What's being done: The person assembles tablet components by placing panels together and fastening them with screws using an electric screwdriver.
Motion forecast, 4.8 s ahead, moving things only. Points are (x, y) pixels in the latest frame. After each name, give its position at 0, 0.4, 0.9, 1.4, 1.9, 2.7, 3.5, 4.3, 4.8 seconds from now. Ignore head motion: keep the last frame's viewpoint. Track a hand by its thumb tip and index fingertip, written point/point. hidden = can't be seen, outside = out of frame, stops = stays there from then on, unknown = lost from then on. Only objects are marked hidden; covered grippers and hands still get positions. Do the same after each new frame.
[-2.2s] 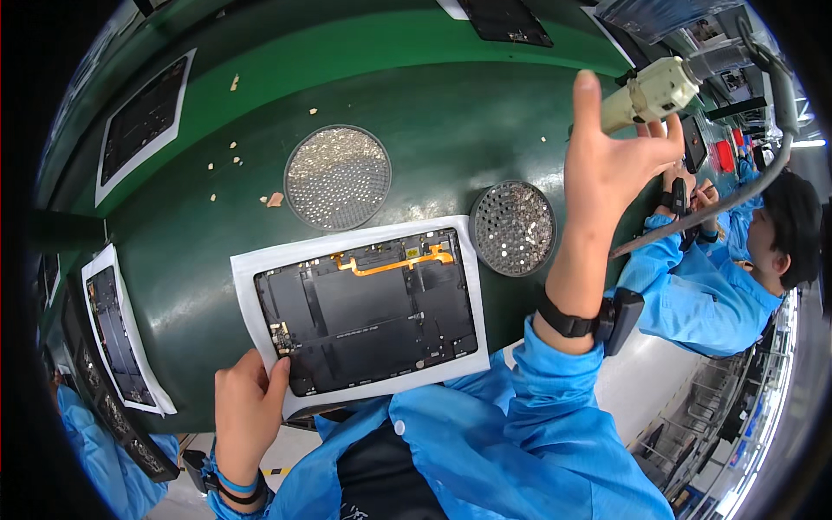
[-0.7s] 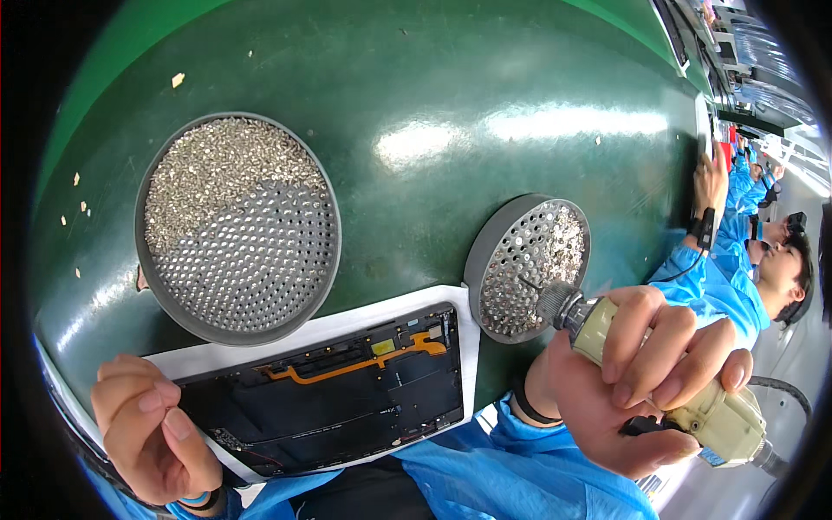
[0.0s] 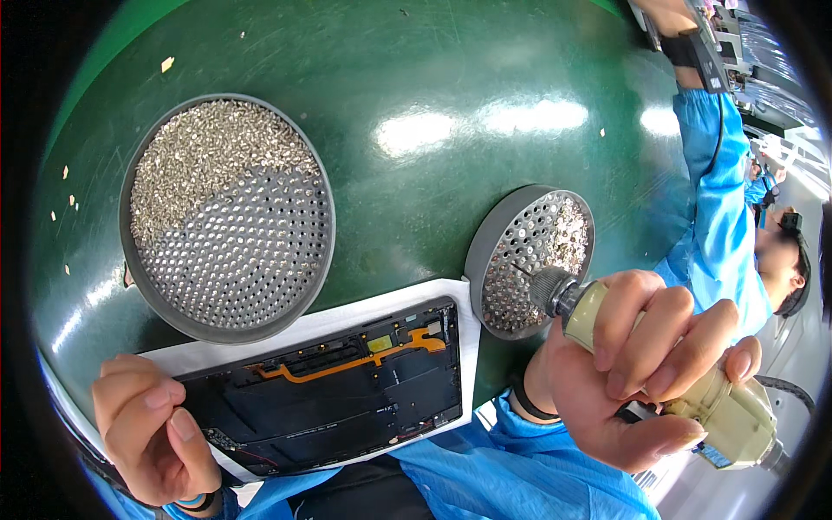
cream electric screwdriver: (670, 370) (631, 428) (645, 414) (695, 364) (647, 441) (652, 462) (652, 399) (650, 504) (583, 482)
black tablet panel on white sheet: (331, 387) (335, 390) (347, 388) (280, 363) (317, 401) (329, 401) (321, 405) (340, 410) (332, 404)
left hand: (177, 409)/(159, 384) (237, 417)/(195, 393) (248, 409)/(209, 390) (205, 370)/(168, 343) (257, 417)/(248, 370) (265, 412)/(259, 372) (268, 418)/(257, 377) (285, 409)/(277, 373) (292, 405)/(282, 371)
right hand: (664, 481)/(741, 361) outside/(719, 431) outside/(721, 452) unknown

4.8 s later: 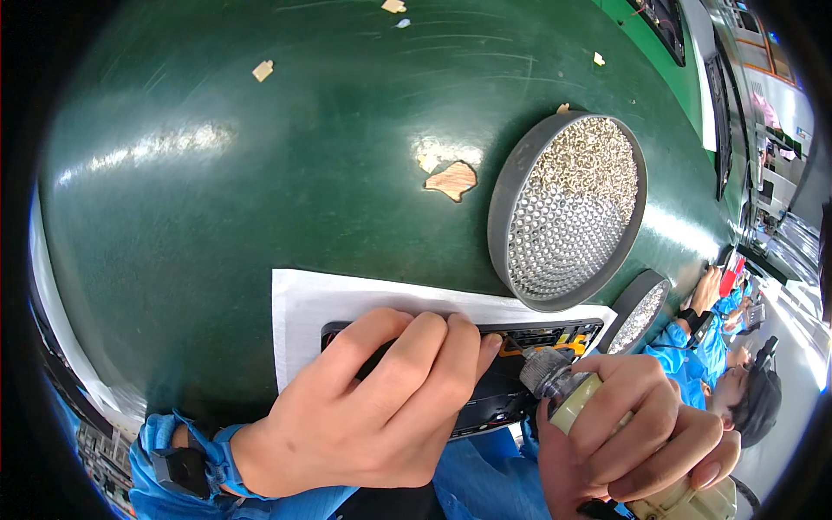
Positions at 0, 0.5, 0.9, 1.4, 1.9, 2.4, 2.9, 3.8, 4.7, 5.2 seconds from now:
cream electric screwdriver: (630, 455) (616, 465) (709, 427) (706, 387) (687, 457) (616, 462) (614, 467) (764, 448) stops
left hand: (443, 375)/(476, 344) (450, 373)/(470, 347) (427, 389)/(477, 348) (439, 382)/(462, 343) (453, 376)/(476, 348) (451, 375)/(453, 346) (449, 370)/(453, 348) (307, 388)/(253, 344) (378, 319)/(402, 295) (379, 338)/(432, 319)
right hand: (622, 519)/(653, 476) outside/(725, 505) outside/(763, 443) (704, 508)/(778, 378) unknown

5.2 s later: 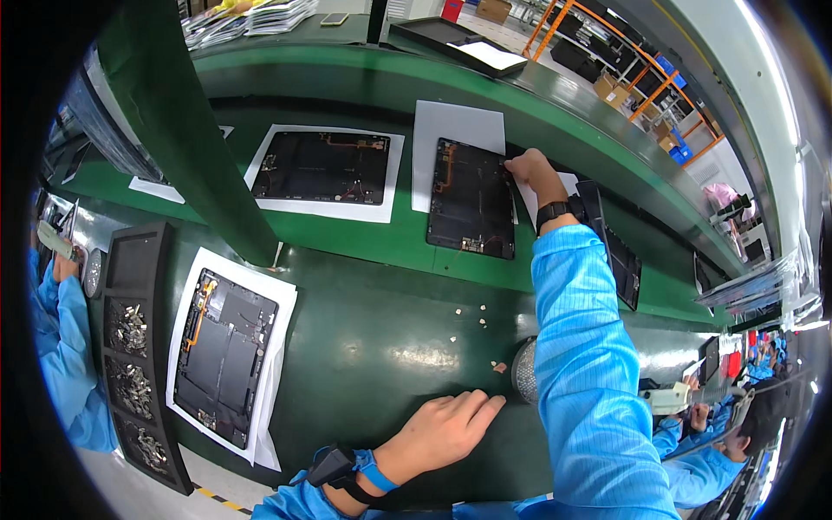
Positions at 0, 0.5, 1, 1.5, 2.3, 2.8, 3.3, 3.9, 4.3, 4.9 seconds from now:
cream electric screwdriver: (666, 400) (666, 400) (666, 400) (666, 400) (666, 400) (666, 400) (666, 400) (666, 400) (666, 385) (646, 420)
black tablet panel on white sheet: (472, 198) (454, 202) (455, 173) (393, 434) (483, 465) (473, 464) (505, 454) (501, 447) (504, 454) (507, 452)
left hand: (479, 419)/(498, 401) (477, 417)/(495, 400) (485, 397)/(475, 352) (320, 477)/(344, 444) (408, 481)/(410, 461) (401, 483)/(381, 462) (431, 466)/(423, 450) (527, 475)/(542, 462) (508, 436)/(525, 418) (505, 447)/(521, 426)
right hand: (502, 161)/(520, 175) (475, 150)/(495, 158) (524, 126)/(522, 133) (512, 412)/(507, 408) (556, 466)/(540, 473) (547, 464)/(559, 461) (579, 446)/(590, 434) (582, 439)/(606, 421) (676, 374)/(686, 369) (649, 441)/(665, 411)

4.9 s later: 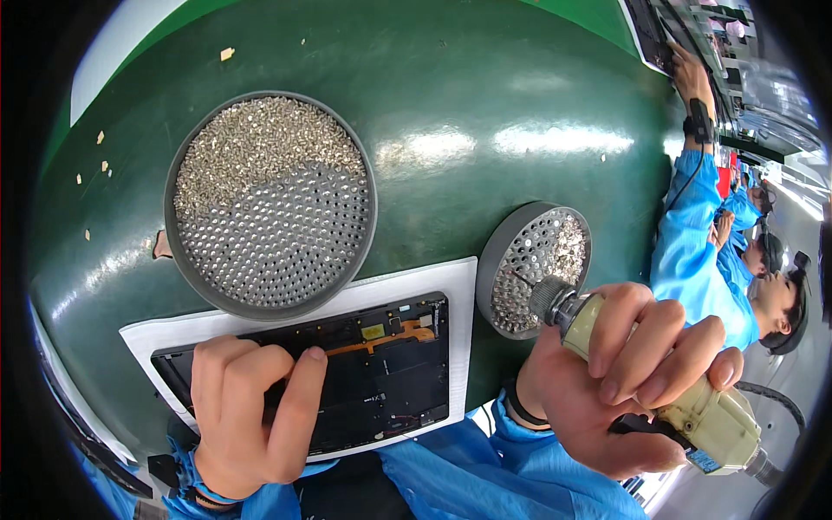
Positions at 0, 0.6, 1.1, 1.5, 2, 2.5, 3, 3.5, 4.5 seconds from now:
cream electric screwdriver: (663, 383) (660, 360) (659, 382) (614, 399) (595, 423) (600, 487) (579, 466) (606, 467) (550, 445)
black tablet panel on white sheet: (325, 383) (325, 381) (322, 381) (318, 381) (293, 393) (294, 398) (285, 400) (292, 396) (273, 395)
left hand: (303, 387)/(308, 349) (304, 392)/(310, 354) (313, 377)/(314, 349) (339, 387)/(305, 360) (322, 395)/(282, 375) (260, 389)/(236, 364) (241, 407)/(232, 359) (251, 399)/(245, 353) (255, 393)/(250, 355)
right hand: (645, 501)/(720, 376) (653, 468)/(715, 346) (646, 513)/(726, 379) (468, 506)/(692, 410) outside/(589, 508) unknown

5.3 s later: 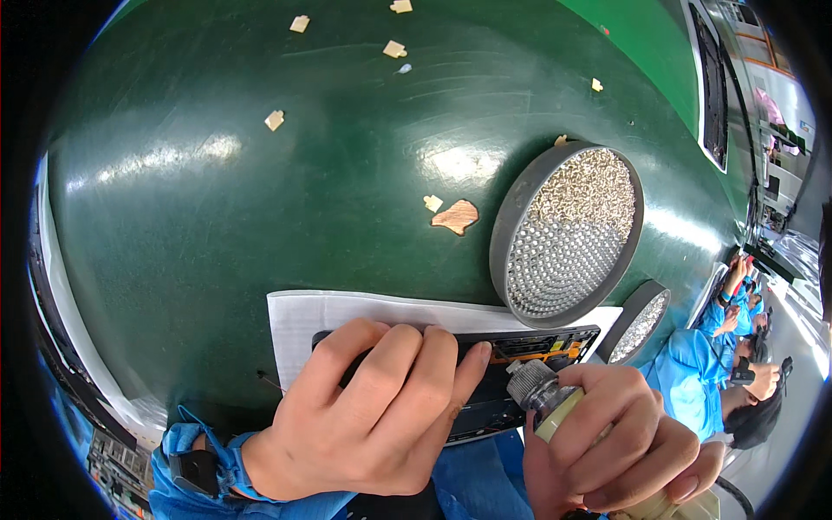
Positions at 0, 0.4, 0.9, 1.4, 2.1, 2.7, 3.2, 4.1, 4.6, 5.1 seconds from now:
cream electric screwdriver: (611, 461) (611, 458) (584, 475) (666, 438) (659, 472) (604, 468) (592, 473) (757, 420) stops
black tablet panel on white sheet: (462, 387) (464, 384) (454, 383) (454, 387) (465, 384) (471, 381) (477, 381) (458, 369) (776, 95) hidden
left hand: (437, 381)/(469, 351) (443, 377)/(469, 348) (429, 380)/(446, 350) (433, 387)/(466, 356) (451, 375)/(460, 351) (455, 375)/(450, 353) (452, 375)/(449, 354) (323, 436)/(263, 397) unknown
right hand: outside/(711, 491) outside/(711, 494) outside outside/(761, 455) outside/(733, 506) outside/(702, 515) outside (547, 400)/(590, 376) (789, 240)/(753, 204) unknown

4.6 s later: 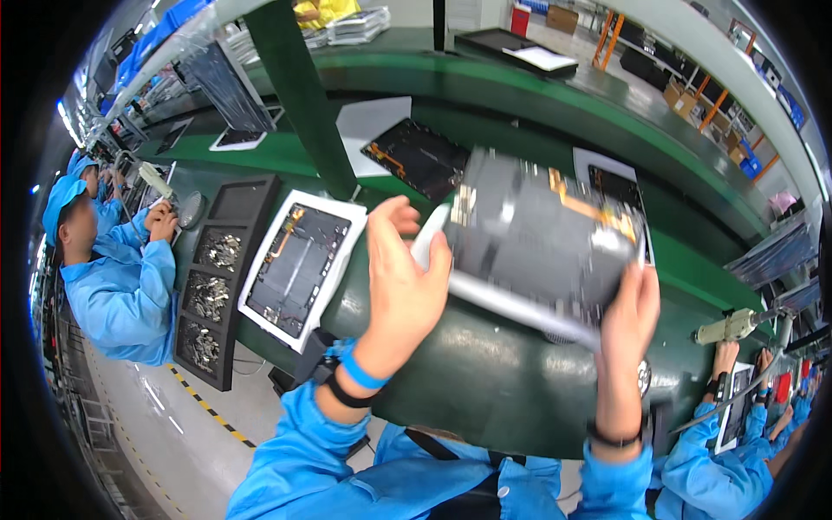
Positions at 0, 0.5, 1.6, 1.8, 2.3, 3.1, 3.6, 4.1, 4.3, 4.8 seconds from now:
black tablet panel on white sheet: (543, 244) (550, 157) (500, 153) stops
black tablet panel on white sheet: (419, 157) (419, 157) (360, 129) (356, 135) (361, 135) (499, 147) (505, 354) (515, 404) (520, 396) (541, 391)
left hand: (437, 250)/(411, 211) (493, 309)/(504, 284) (503, 354)/(507, 323) (493, 359)/(497, 327) (484, 358)/(488, 327) (433, 243)/(439, 212) (421, 376)/(437, 355) (460, 403)/(473, 388) (460, 390)/(457, 373) (520, 354)/(532, 334)
right hand: (632, 266)/(618, 268) (613, 163)/(611, 173) (387, 123)/(399, 121) (385, 125)/(399, 119) (377, 125)/(383, 122) (569, 169)/(561, 161) (490, 480)/(491, 480) (581, 424)/(587, 433) (579, 421)/(585, 428) (701, 308)/(727, 324)

